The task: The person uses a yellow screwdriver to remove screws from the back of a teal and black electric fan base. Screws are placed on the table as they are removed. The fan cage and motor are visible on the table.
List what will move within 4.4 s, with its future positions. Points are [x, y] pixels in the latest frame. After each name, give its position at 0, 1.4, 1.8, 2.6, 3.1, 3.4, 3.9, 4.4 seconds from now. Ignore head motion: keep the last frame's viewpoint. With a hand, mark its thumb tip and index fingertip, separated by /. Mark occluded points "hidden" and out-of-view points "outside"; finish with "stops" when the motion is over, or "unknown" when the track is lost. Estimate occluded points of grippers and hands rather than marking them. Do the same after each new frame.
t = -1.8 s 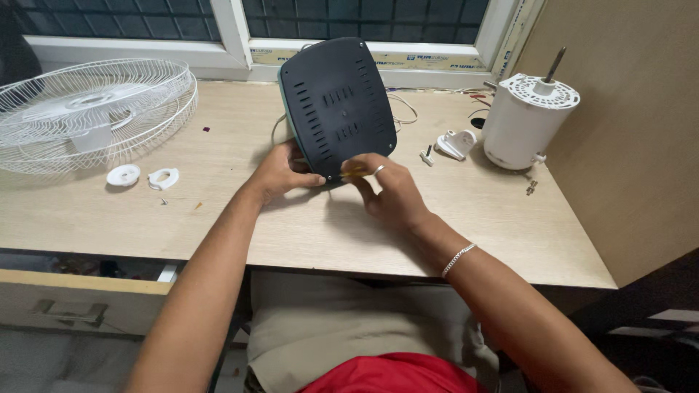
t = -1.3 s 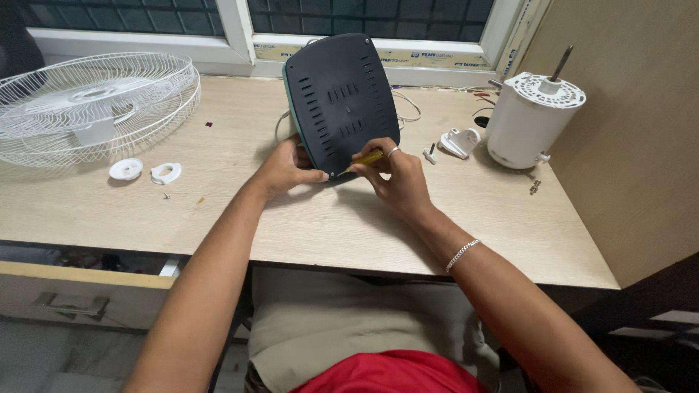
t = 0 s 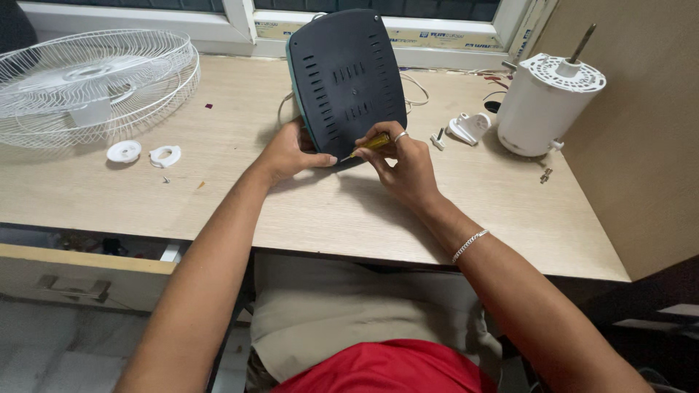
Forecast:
yellow screwdriver: [371, 144] [366, 147] [365, 150] [347, 167] [346, 164] [345, 162] hidden hidden
right hand: [360, 150]/[368, 134] [358, 154]/[366, 136] [355, 157]/[363, 139] [347, 170]/[344, 153] [346, 168]/[335, 155] [351, 165]/[338, 150] [347, 168]/[330, 149] [356, 162]/[335, 151]

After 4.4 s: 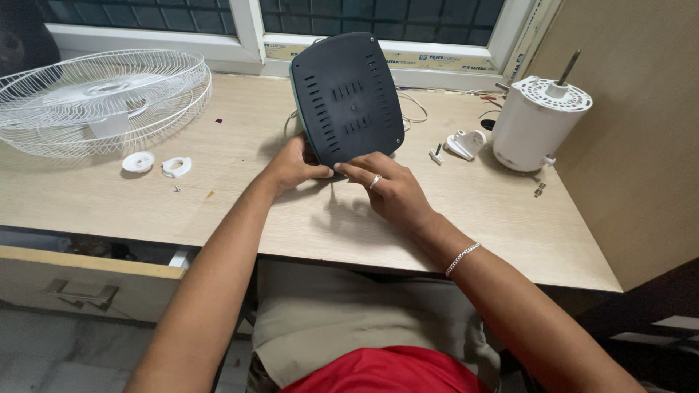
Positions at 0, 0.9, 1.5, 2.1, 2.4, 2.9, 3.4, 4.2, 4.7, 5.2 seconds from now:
right hand: [358, 176]/[338, 166] [349, 179]/[339, 158] [351, 176]/[338, 153] [354, 175]/[342, 151] [350, 181]/[339, 159] [356, 180]/[346, 156] [355, 179]/[349, 156] [355, 171]/[349, 144] [355, 173]/[347, 145] [352, 177]/[347, 165]

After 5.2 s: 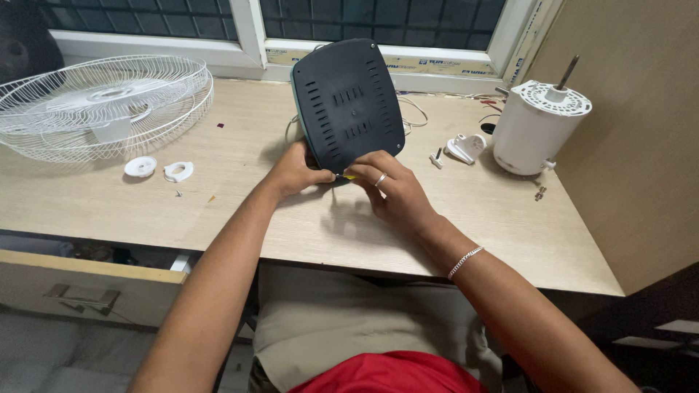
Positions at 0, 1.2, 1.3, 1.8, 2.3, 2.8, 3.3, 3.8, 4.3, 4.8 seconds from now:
yellow screwdriver: [349, 177] [357, 170] [373, 157] [390, 123] [358, 155] [359, 155] [358, 155] [354, 159] [349, 163] [349, 163]
left hand: [332, 179]/[329, 149] [332, 179]/[326, 146] [331, 180]/[330, 146] [332, 179]/[327, 144] [328, 169]/[318, 135] stops
right hand: [352, 181]/[347, 170] [358, 175]/[350, 151] [366, 164]/[368, 135] [389, 108]/[405, 100] [348, 158]/[356, 144] [347, 158]/[358, 144] [346, 160]/[357, 146] [345, 165]/[351, 148] [350, 164]/[342, 150] [348, 165]/[340, 147]

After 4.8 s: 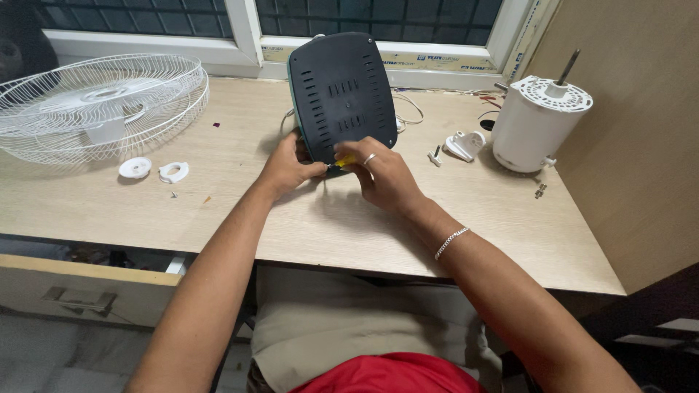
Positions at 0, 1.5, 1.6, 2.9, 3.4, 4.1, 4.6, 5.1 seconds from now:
yellow screwdriver: [346, 162] [366, 153] [371, 149] [362, 185] [365, 189] stops
small metal screw: [329, 167] [330, 167] [330, 167] [333, 168] [332, 142] [347, 159] stops
left hand: [325, 168]/[317, 135] [327, 168]/[308, 128] [326, 168]/[301, 122] [339, 182]/[334, 163] [334, 149]/[328, 143] [342, 163]/[342, 160] [352, 171]/[349, 159] [350, 166]/[348, 150]
right hand: [345, 164]/[337, 146] [361, 158]/[356, 129] [367, 158]/[360, 128] [371, 176]/[356, 176] [366, 178]/[355, 174] [351, 163]/[349, 159] [351, 164]/[353, 162] [358, 158]/[352, 151]

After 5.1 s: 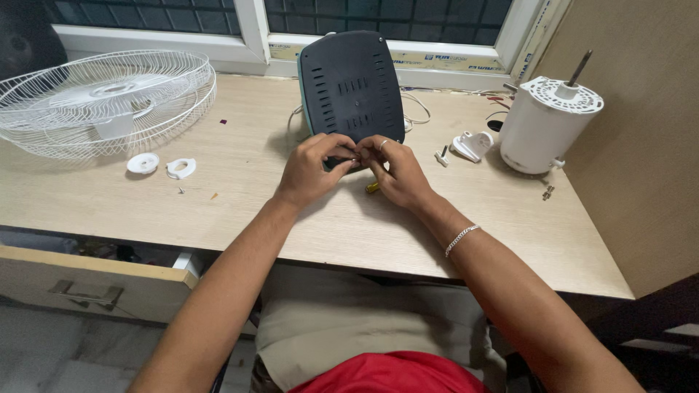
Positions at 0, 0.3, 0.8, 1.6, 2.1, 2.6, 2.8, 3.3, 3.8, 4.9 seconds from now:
teal and black fan base: [352, 99] [352, 99] [352, 99] [352, 99] [352, 99] [352, 99] [352, 99] [348, 103] [346, 97] [345, 113]
yellow screwdriver: [374, 188] [374, 188] [374, 188] [374, 188] [374, 188] [374, 188] [374, 188] [374, 188] [374, 188] [348, 188]
small metal screw: [357, 158] [355, 159] [333, 147] [148, 193] [157, 195] [165, 197] stops
left hand: [356, 165]/[354, 149] [353, 163]/[351, 156] [332, 155]/[328, 151] [149, 199]/[141, 189] [157, 207]/[145, 191] [161, 192]/[155, 182] [263, 175]/[245, 156] [339, 175]/[311, 148] [310, 139]/[309, 126] [311, 145]/[307, 132]
right hand: [364, 157]/[358, 150] [366, 156]/[358, 152] [363, 158]/[354, 152] [255, 212]/[238, 204] [227, 214]/[220, 211] [235, 219]/[228, 210] [279, 223]/[252, 213] [416, 125]/[415, 120] [390, 145]/[390, 131] [347, 193]/[349, 180]

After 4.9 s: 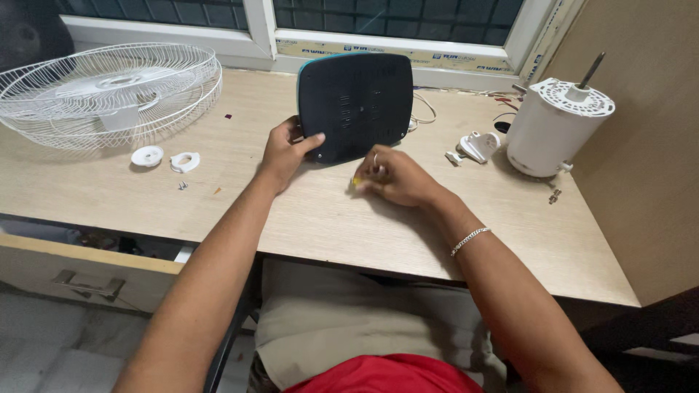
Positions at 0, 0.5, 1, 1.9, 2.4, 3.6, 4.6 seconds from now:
yellow screwdriver: [358, 181] [374, 147] [365, 159] [358, 158] [363, 160] [351, 159] [350, 160]
left hand: [322, 137]/[318, 124] [329, 163]/[327, 126] stops
right hand: [357, 186]/[359, 173] [377, 136]/[383, 130] [382, 161]/[374, 152] [365, 158]/[368, 157] [360, 164]/[361, 153] [353, 164]/[359, 161] [349, 166]/[353, 160]

